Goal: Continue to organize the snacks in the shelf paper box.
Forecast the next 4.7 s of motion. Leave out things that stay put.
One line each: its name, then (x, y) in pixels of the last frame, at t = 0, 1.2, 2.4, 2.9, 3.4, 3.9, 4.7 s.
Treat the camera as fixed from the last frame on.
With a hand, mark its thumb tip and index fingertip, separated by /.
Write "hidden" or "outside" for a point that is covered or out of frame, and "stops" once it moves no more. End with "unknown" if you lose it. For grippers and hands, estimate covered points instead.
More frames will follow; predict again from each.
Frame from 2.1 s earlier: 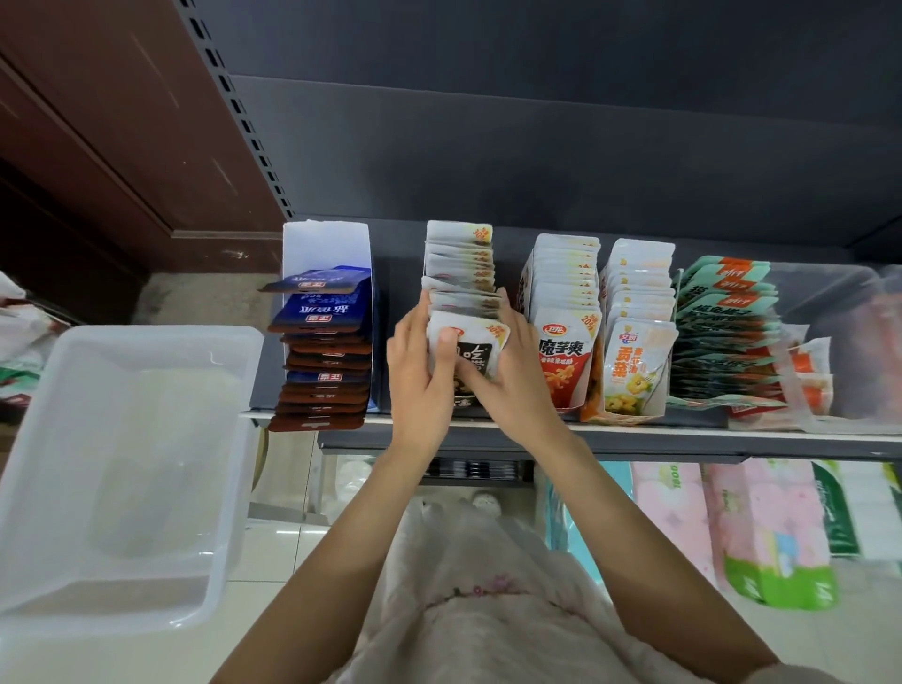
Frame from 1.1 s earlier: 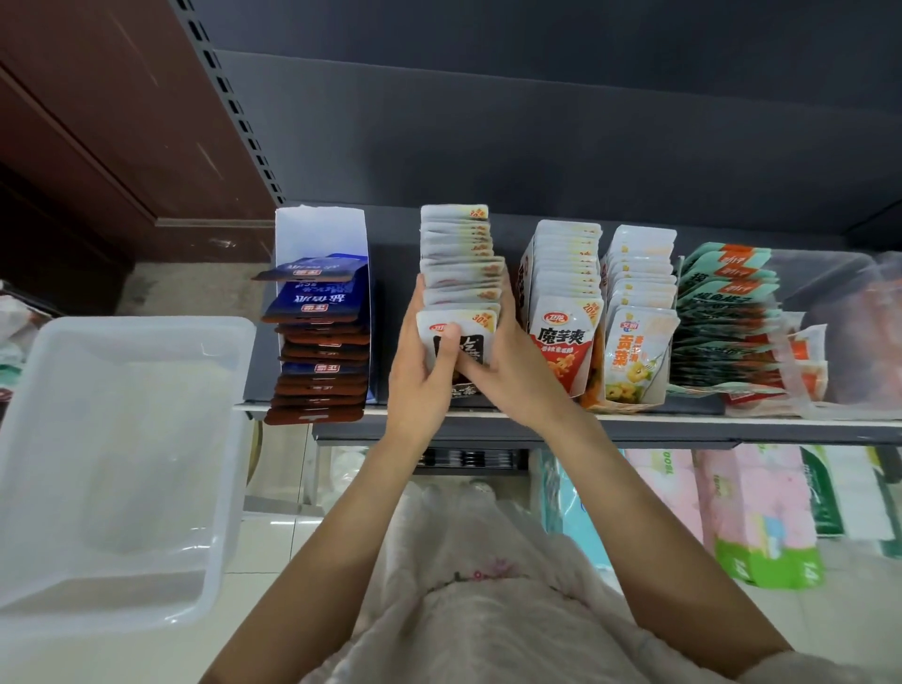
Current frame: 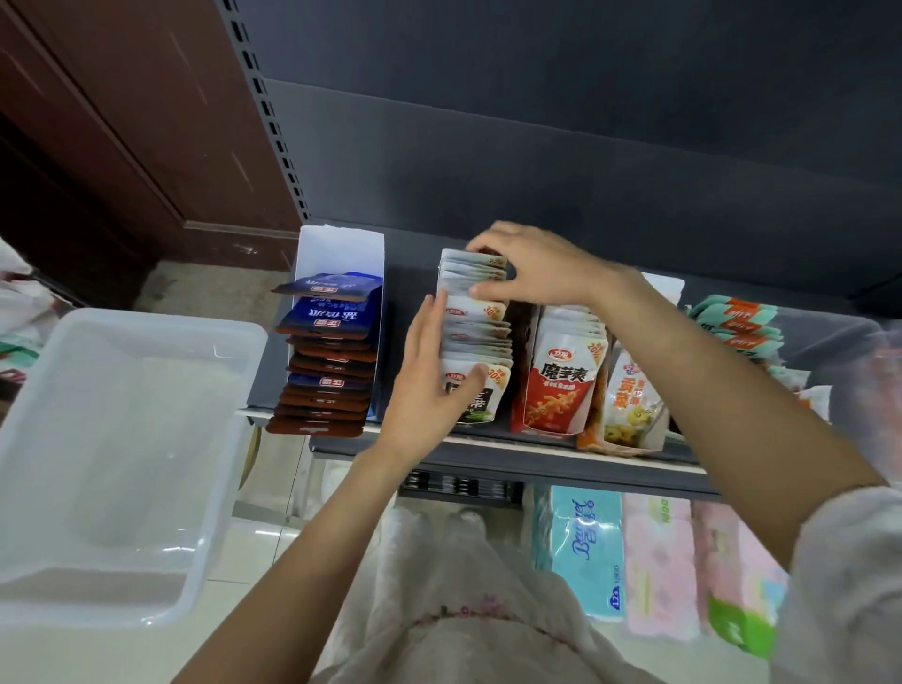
left hand: (483, 361)/(445, 289) (534, 377)/(468, 295) (465, 330)/(447, 280) (465, 334)/(448, 281) (458, 313)/(441, 270) (463, 286)/(456, 278) (446, 305)/(422, 270)
right hand: (468, 282)/(462, 248) (467, 267)/(460, 265) (467, 338)/(472, 268) (460, 344)/(448, 280) (450, 337)/(458, 274) (487, 296)/(517, 267) (466, 433)/(499, 311)

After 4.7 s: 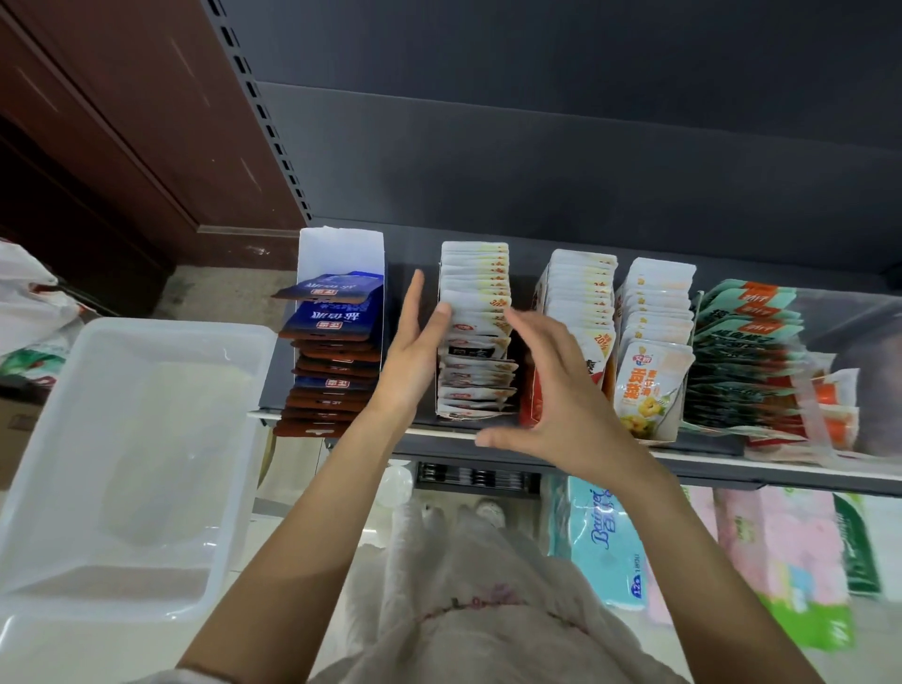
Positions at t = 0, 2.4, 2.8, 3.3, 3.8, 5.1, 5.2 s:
box of black-and-white snack packets: (475, 331) (473, 333) (475, 332) (476, 333) (475, 332) (493, 339) (494, 341)
left hand: (446, 303)/(422, 267) (452, 304)/(437, 277) (444, 257)/(469, 241) (425, 383)/(420, 330) (474, 382)/(438, 324) (503, 383)/(465, 333) (508, 396)/(461, 333)
right hand: (469, 432)/(498, 307) (488, 318)/(521, 273) (481, 277)/(507, 243) (529, 397)/(534, 348) (488, 385)/(501, 337) (496, 412)/(530, 352) (508, 410)/(541, 346)

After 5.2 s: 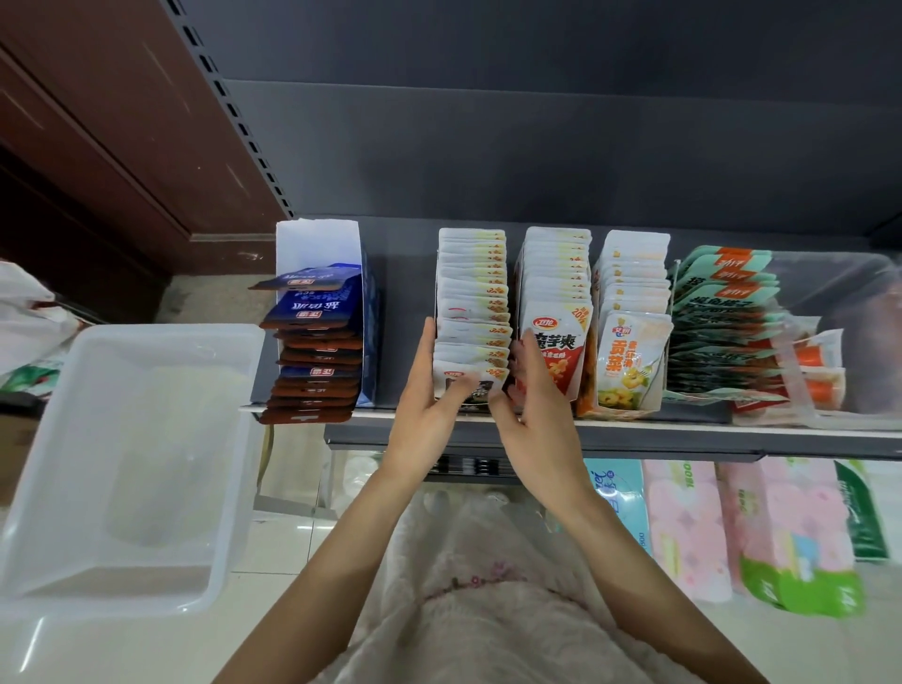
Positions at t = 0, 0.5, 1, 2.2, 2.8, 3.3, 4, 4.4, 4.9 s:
box of blue-and-brown snack packets: (316, 326) (316, 326) (316, 326) (301, 324) (307, 323) (314, 324) (311, 328) (312, 324) (290, 315)
left hand: (485, 372)/(439, 314) (461, 375)/(432, 313) (252, 319)/(265, 301) (275, 328)/(271, 320) (285, 359)/(284, 318) (305, 336)/(309, 327) (306, 382)/(329, 341) (304, 334)/(305, 297) (282, 318)/(281, 281)
right hand: (489, 387)/(518, 322) (477, 384)/(506, 313) (418, 348)/(397, 320) (332, 347)/(299, 274) (333, 229)/(319, 215) (304, 237)/(304, 220) (318, 256)/(315, 225) (325, 253)/(314, 234) (329, 269)/(316, 221)

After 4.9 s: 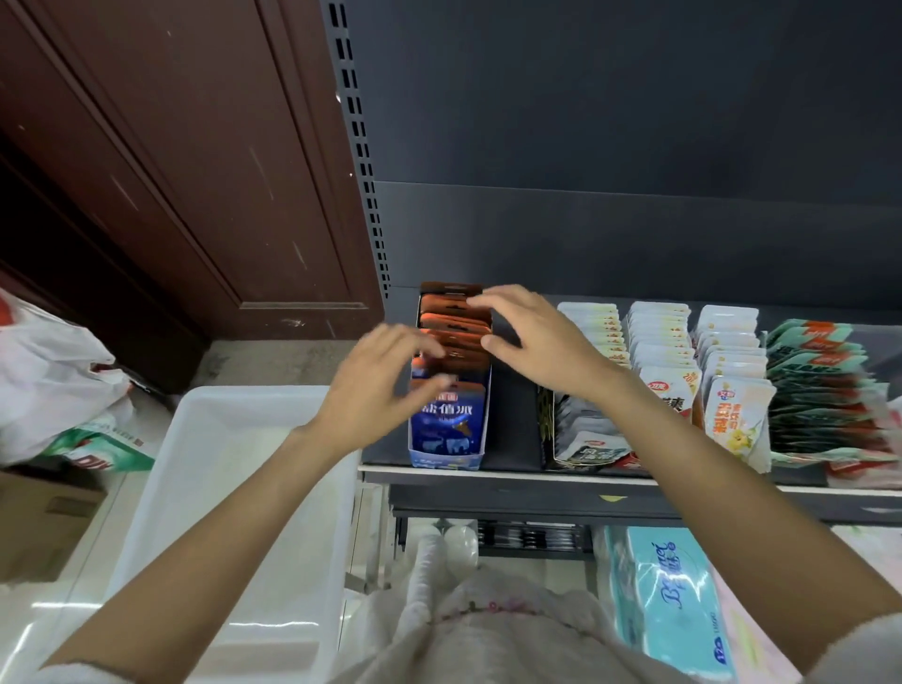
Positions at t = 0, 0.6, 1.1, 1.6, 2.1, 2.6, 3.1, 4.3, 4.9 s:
left hand: (448, 380)/(439, 347) (444, 393)/(451, 356) (471, 374)/(436, 313) (430, 338)/(429, 311) (432, 341)/(421, 300) (429, 312)/(428, 302) (425, 312)/(425, 306) (449, 393)/(458, 330) (435, 350)/(424, 323)
right hand: (482, 336)/(468, 295) (471, 289)/(462, 282) (484, 295)/(475, 279) (452, 363)/(493, 319) (448, 349)/(475, 296) (484, 306)/(483, 303) (479, 319)/(483, 315) (470, 391)/(483, 343) (469, 369)/(493, 327)

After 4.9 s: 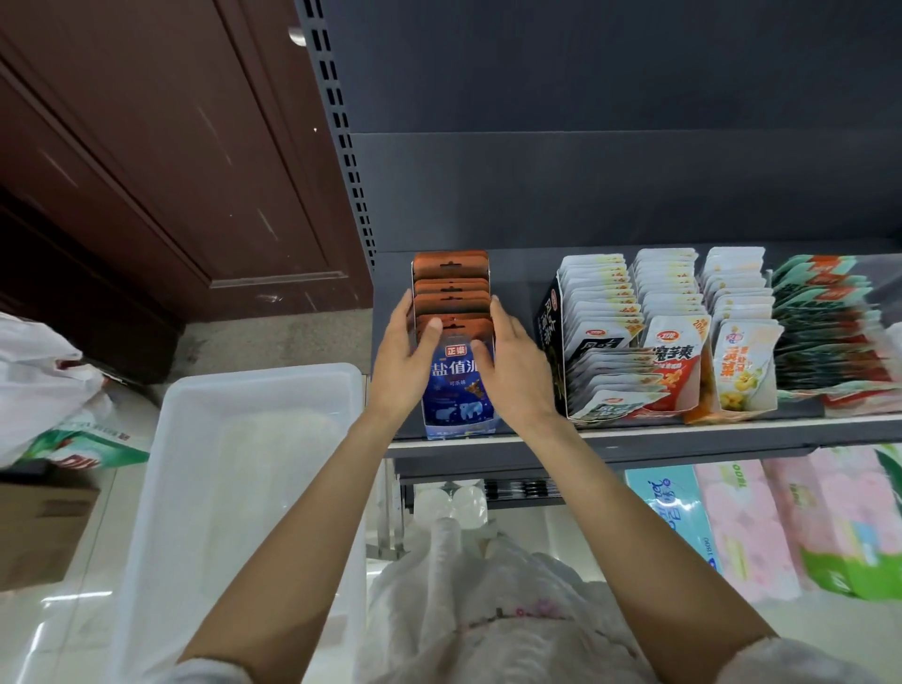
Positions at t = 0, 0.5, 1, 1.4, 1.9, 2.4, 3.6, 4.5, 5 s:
box of blue-and-brown snack packets: (455, 344) (458, 345) (456, 344) (456, 344) (456, 344) (457, 344) (458, 341) (473, 344) (487, 346)
left hand: (439, 319)/(423, 290) (439, 318)/(435, 304) (435, 304)/(433, 293) (415, 297)/(400, 276) (457, 359)/(417, 297) (446, 322)/(403, 274) (434, 260)/(439, 245) (477, 346)/(461, 298) (487, 357)/(469, 310)
right hand: (475, 335)/(496, 289) (482, 314)/(485, 305) (481, 299)/(482, 299) (460, 337)/(501, 289) (471, 337)/(498, 278) (473, 324)/(492, 253) (468, 303)/(484, 275) (491, 358)/(503, 311) (495, 370)/(519, 316)

